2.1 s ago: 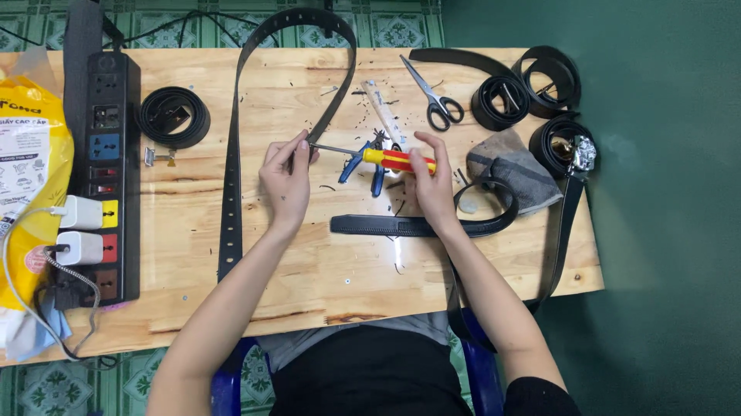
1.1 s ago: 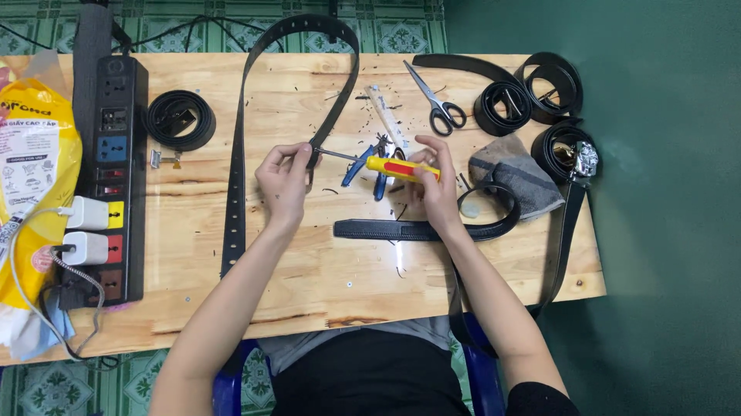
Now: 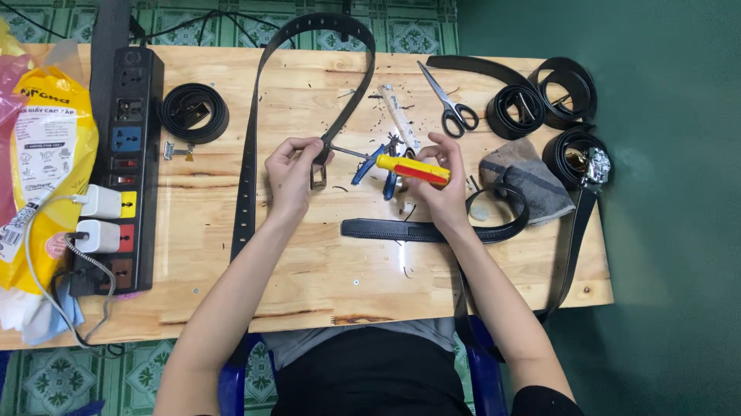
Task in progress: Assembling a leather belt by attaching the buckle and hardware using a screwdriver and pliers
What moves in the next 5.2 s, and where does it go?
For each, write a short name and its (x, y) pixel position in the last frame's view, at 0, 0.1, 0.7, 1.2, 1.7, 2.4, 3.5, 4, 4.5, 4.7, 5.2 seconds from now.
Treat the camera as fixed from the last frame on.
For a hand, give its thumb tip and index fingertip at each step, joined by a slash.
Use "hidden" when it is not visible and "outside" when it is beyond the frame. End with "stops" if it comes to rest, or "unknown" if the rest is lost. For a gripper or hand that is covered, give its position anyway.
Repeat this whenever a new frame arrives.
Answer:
yellow and red screwdriver: (398, 165) (397, 166) (394, 168) (392, 173) (393, 175) (400, 180) (390, 200) (399, 194) (413, 174) (411, 171) (417, 163)
metal belt buckle with black leather tab: (318, 171) (319, 172) (319, 169) (317, 172) (319, 165) (366, 196) (368, 194) (370, 192) (339, 176) stops
left hand: (322, 143)/(319, 142) (323, 143)/(320, 142) (320, 141)/(316, 140) (321, 143)/(318, 142) (319, 136)/(316, 135) (373, 172)/(370, 164) (376, 175)/(371, 165) (373, 175)/(370, 165) (332, 151)/(336, 143) (322, 144)/(328, 138) (326, 143)/(330, 137)
right hand: (409, 176)/(433, 136) (426, 160)/(424, 142) (408, 169)/(416, 146) (401, 177)/(416, 141) (395, 181)/(400, 164) (376, 197)/(384, 179) (380, 205)/(377, 199) (382, 197)/(382, 194) (390, 181)/(397, 175) (391, 180)/(398, 172) (397, 174)/(401, 163)

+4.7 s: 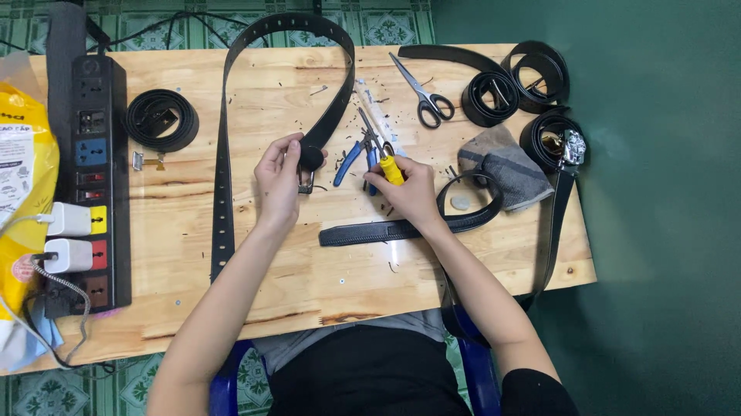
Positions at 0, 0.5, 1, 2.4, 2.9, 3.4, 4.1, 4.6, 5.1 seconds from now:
yellow and red screwdriver: (388, 165) (393, 156) (382, 168) (411, 141) (415, 135) (422, 144) stops
metal belt buckle with black leather tab: (307, 171) (311, 171) (312, 173) (312, 182) (314, 183) (296, 169) (291, 166) (336, 194) (337, 197)
left hand: (294, 143)/(301, 137) (299, 143)/(303, 136) (299, 145)/(304, 137) (311, 162)/(320, 144) (321, 158)/(321, 143) (295, 148)/(289, 137) (294, 144)/(292, 131) (348, 183)/(349, 168) (349, 186)/(351, 175)
right hand: (368, 176)/(375, 167) (374, 169)/(378, 157) (368, 174)/(372, 175) (412, 152)/(414, 135) (404, 155)/(408, 136) (390, 159)/(389, 144) (386, 163)/(381, 158) (362, 184)/(358, 181) (355, 190)/(352, 187)

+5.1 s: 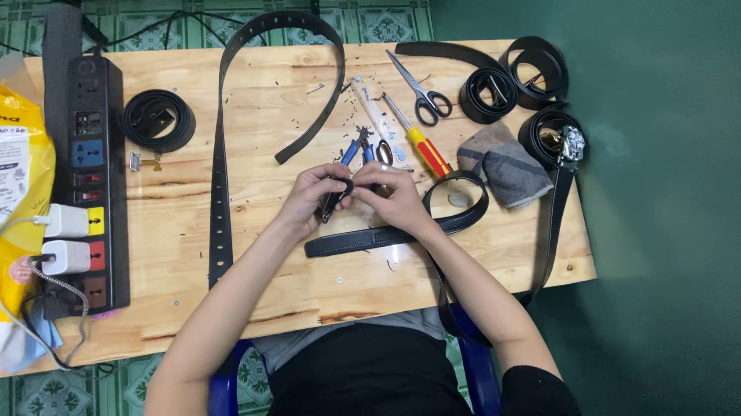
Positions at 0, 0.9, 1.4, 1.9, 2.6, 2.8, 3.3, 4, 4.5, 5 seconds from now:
metal belt buckle with black leather tab: (333, 198) (338, 207) (317, 187) (320, 184) (321, 181) (322, 179) (304, 162) (322, 166) (342, 180) (356, 174)
left hand: (345, 186)/(347, 175) (354, 196)/(354, 187) (326, 169)/(329, 159) (325, 166)/(332, 155) (313, 158)/(335, 151) (305, 154)/(337, 149) (304, 170)/(306, 140) (322, 163)/(313, 142) (343, 180)/(336, 161) (349, 181)/(342, 161)
right hand: (351, 190)/(348, 187) (352, 202)/(358, 198) (358, 188)/(364, 185) (362, 170)/(366, 171) (362, 174)/(364, 169) (362, 174)/(361, 169) (360, 177)/(358, 171) (357, 179)/(356, 173) (351, 181)/(355, 180) (371, 169)/(372, 171)

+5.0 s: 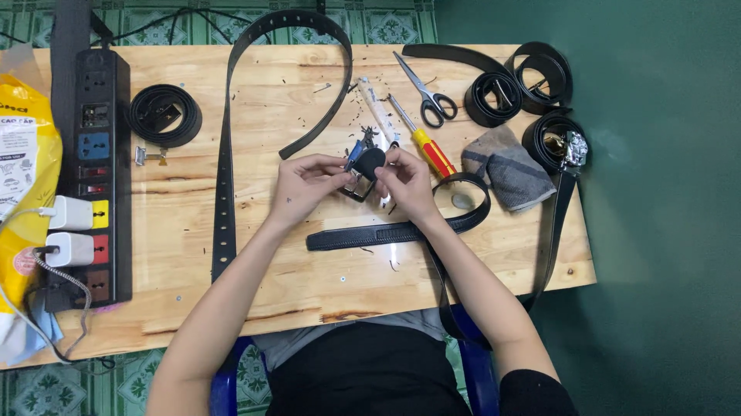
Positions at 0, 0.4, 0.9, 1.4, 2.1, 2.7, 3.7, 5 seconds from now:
metal belt buckle with black leather tab: (364, 173) (364, 174) (359, 178) (330, 157) (372, 157) (373, 159) (353, 179) (365, 169)
left hand: (357, 180)/(350, 160) (355, 184)/(352, 161) (356, 185)/(357, 166) (323, 155)/(324, 148) (304, 152)/(303, 131) (298, 142)/(302, 133) (348, 176)/(346, 159) (348, 174)/(348, 155)

